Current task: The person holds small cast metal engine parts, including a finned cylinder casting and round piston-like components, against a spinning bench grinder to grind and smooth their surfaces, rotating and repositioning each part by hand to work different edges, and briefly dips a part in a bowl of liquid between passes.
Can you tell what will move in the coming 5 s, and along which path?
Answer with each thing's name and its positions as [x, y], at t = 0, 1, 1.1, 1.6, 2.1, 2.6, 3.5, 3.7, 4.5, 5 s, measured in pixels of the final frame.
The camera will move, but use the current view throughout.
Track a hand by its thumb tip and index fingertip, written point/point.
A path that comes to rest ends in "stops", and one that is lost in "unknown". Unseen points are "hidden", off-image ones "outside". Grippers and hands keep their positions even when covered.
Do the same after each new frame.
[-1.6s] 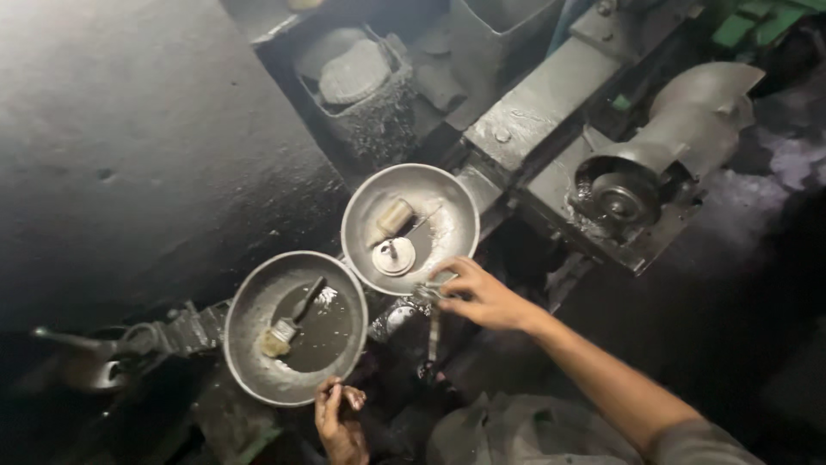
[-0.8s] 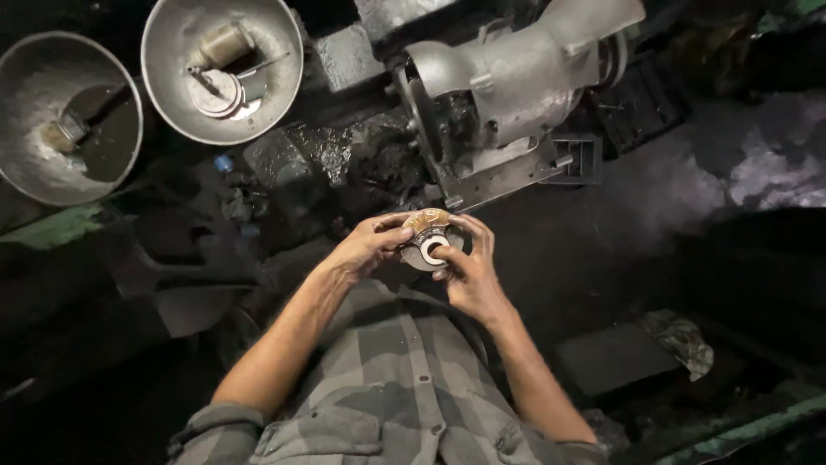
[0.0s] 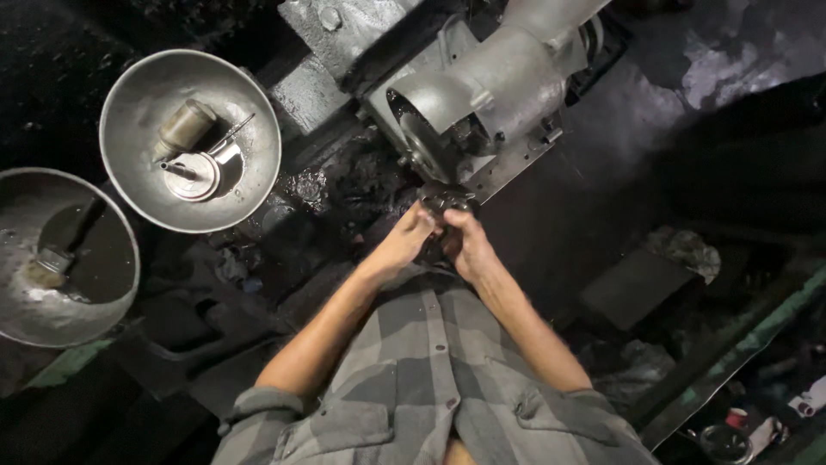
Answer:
round metal crank disc with shaft: [447, 209] [443, 194] [442, 194] [449, 195] [446, 194] [439, 191] [416, 210] [412, 229] [436, 195] [449, 192]
left hand: [432, 205]/[446, 198] [432, 204]/[441, 183] [431, 205]/[441, 184] [439, 202]/[447, 182] [433, 201]/[445, 186] [423, 207]/[434, 178] [392, 240]/[405, 193] [385, 264]/[405, 212] [427, 199]/[432, 179] [438, 188]/[451, 180]
right hand: [449, 212]/[431, 206] [445, 199]/[426, 198] [444, 197]/[427, 198] [452, 201]/[430, 198] [447, 197]/[432, 201] [441, 196]/[427, 202] [412, 239]/[403, 207] [416, 263]/[397, 223] [440, 203]/[419, 200] [452, 194]/[425, 194]

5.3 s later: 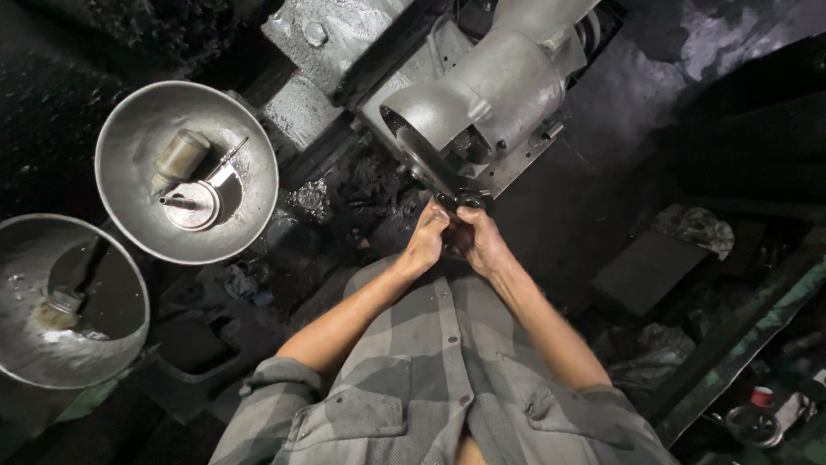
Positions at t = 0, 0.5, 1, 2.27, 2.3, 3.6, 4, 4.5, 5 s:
round metal crank disc with shaft: [461, 203] [474, 243] [436, 211] [460, 212] [460, 210] [482, 241] [464, 207] [460, 200] [461, 199]
left hand: [453, 200]/[464, 192] [448, 254]/[476, 233] [432, 227]/[447, 215] [422, 204]/[463, 208] [419, 202]/[460, 204] [445, 259]/[470, 230] [437, 210]/[453, 214] [438, 202]/[451, 205] [436, 207]/[447, 211]
right hand: [461, 208]/[437, 205] [475, 270]/[457, 240] [443, 219]/[432, 228] [459, 227]/[448, 211] [457, 225]/[446, 211] [505, 249]/[478, 230] [511, 196]/[458, 224] [495, 191]/[456, 218] [490, 194]/[459, 219]

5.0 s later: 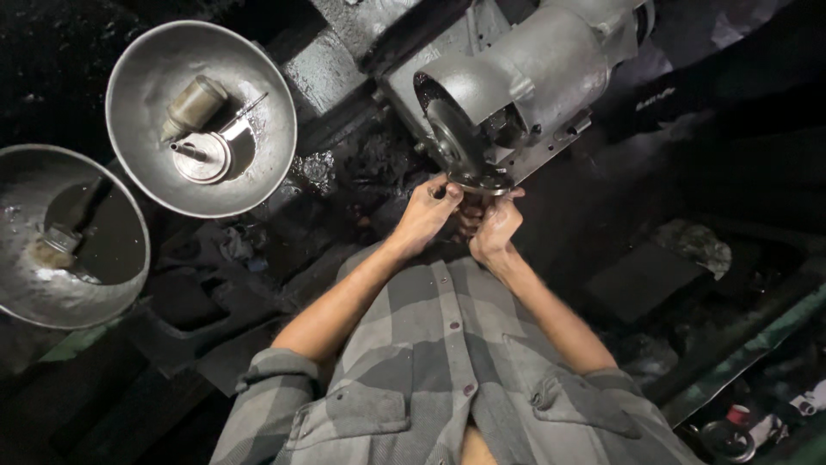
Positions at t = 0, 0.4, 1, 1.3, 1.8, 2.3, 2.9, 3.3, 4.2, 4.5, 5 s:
round metal crank disc with shaft: [480, 183] [467, 181] [446, 180] [466, 185] [478, 183] [456, 179] [489, 245] [487, 218] [493, 181] [487, 185] [475, 199]
left hand: [456, 187]/[463, 194] [447, 188]/[457, 187] [433, 192]/[434, 179] [452, 187]/[453, 182] [460, 179]/[464, 185] [437, 183]/[444, 183] [450, 268]/[492, 217] [465, 245]/[471, 203] [469, 184]/[480, 183] [466, 192]/[476, 192] [453, 218]/[459, 218]
right hand: [510, 182]/[474, 204] [504, 174]/[458, 199] [483, 174]/[432, 189] [487, 174]/[452, 188] [505, 178]/[465, 184] [483, 173]/[439, 185] [516, 225]/[481, 225] [479, 250]/[478, 216] [489, 208]/[488, 180] [489, 213]/[481, 190] [484, 225]/[465, 202]

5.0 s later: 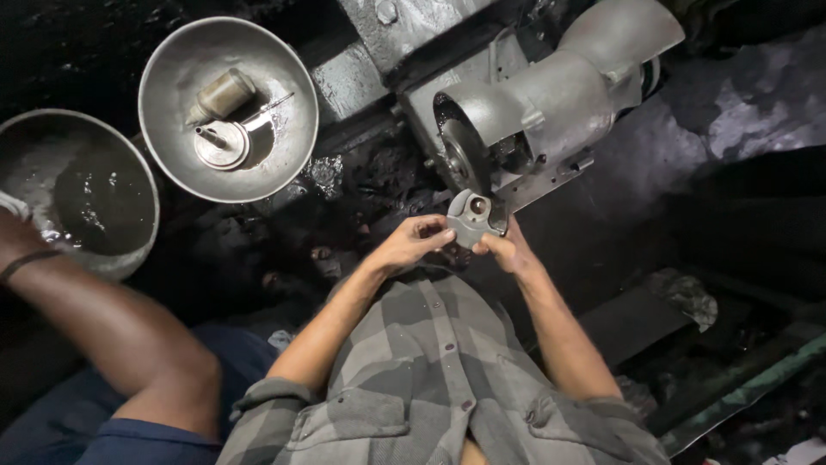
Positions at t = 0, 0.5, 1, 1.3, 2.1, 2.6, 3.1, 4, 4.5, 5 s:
round metal crank disc with shaft: [476, 218] [491, 217] [484, 207] [483, 207] [490, 217] [484, 208] [501, 239] [493, 215] [479, 238] [476, 204]
left hand: [454, 233]/[459, 234] [485, 222]/[491, 213] [475, 207]/[479, 205] [475, 211]/[480, 204] [485, 218]/[477, 205] [473, 204]/[476, 208] [465, 235]/[471, 221] [457, 209]/[471, 211] [445, 251]/[480, 220] [470, 216]/[469, 200]
right hand: [482, 244]/[467, 220] [523, 211]/[476, 213] [519, 200]/[472, 197] [520, 203]/[474, 197] [520, 211]/[481, 202] [515, 204]/[471, 202] [500, 253]/[501, 216] [473, 233]/[482, 201] [523, 208]/[463, 243] [494, 189]/[480, 211]

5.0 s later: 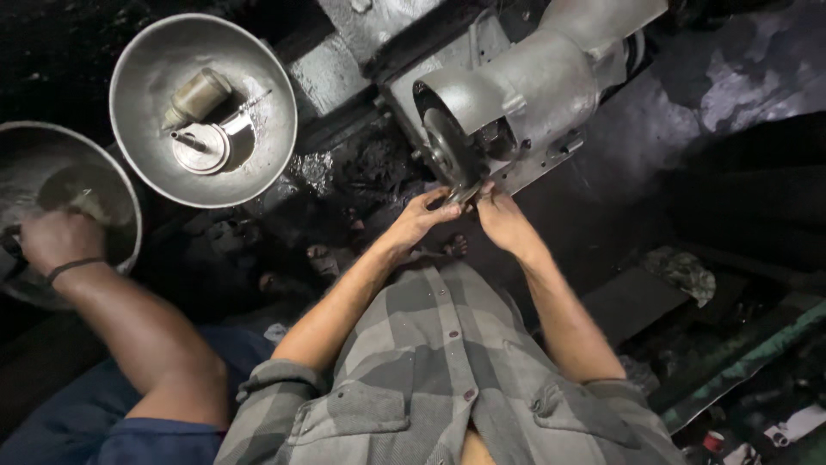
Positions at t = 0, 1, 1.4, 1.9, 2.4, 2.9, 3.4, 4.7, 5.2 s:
round metal crank disc with shaft: [465, 194] [453, 207] [441, 192] [446, 191] [447, 191] [479, 189] [494, 225] [471, 197] [430, 226]
left hand: [460, 207]/[458, 190] [437, 236]/[440, 203] [436, 202]/[442, 187] [444, 198]/[450, 180] [448, 194]/[446, 197] [465, 205]/[455, 188] [475, 248]/[476, 217] [457, 203]/[475, 186] [401, 267]/[414, 207]
right hand: [483, 178]/[470, 200] [474, 195]/[452, 226] [452, 195]/[448, 213] [457, 193]/[452, 211] [462, 189]/[456, 214] [487, 194]/[476, 214] [504, 237]/[491, 251] [479, 196]/[476, 214] [444, 239]/[428, 241]

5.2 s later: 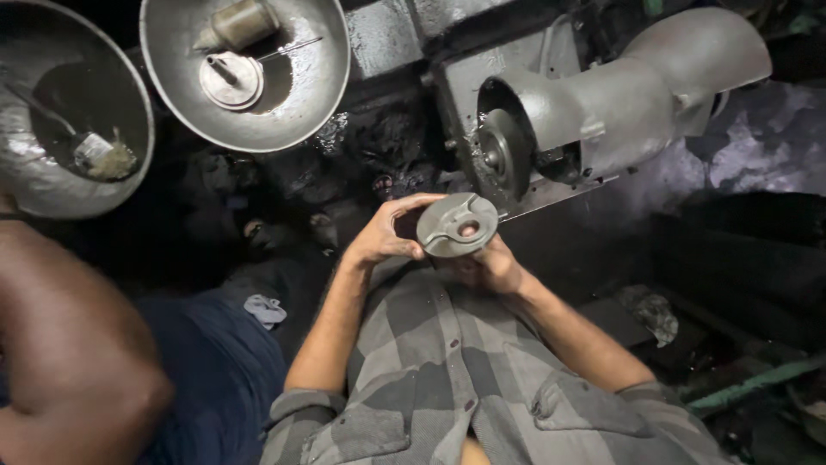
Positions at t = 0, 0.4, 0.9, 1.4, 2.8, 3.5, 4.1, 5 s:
round metal crank disc with shaft: [457, 225] [458, 210] [488, 251] [528, 236] [514, 221] [521, 220] [500, 246] [494, 211]
left hand: [422, 261]/[444, 202] [450, 249]/[453, 198] [469, 245]/[480, 232] [500, 228]/[510, 228] [501, 210]/[510, 220] [500, 209]/[504, 213] [478, 264]/[499, 225] [486, 207]/[493, 187]
right hand: [467, 241]/[449, 239] [462, 228]/[455, 215] [500, 261]/[479, 243] [508, 253]/[536, 215] [499, 237]/[523, 203] [503, 237]/[524, 204] [530, 257]/[493, 229] [512, 228]/[474, 209]

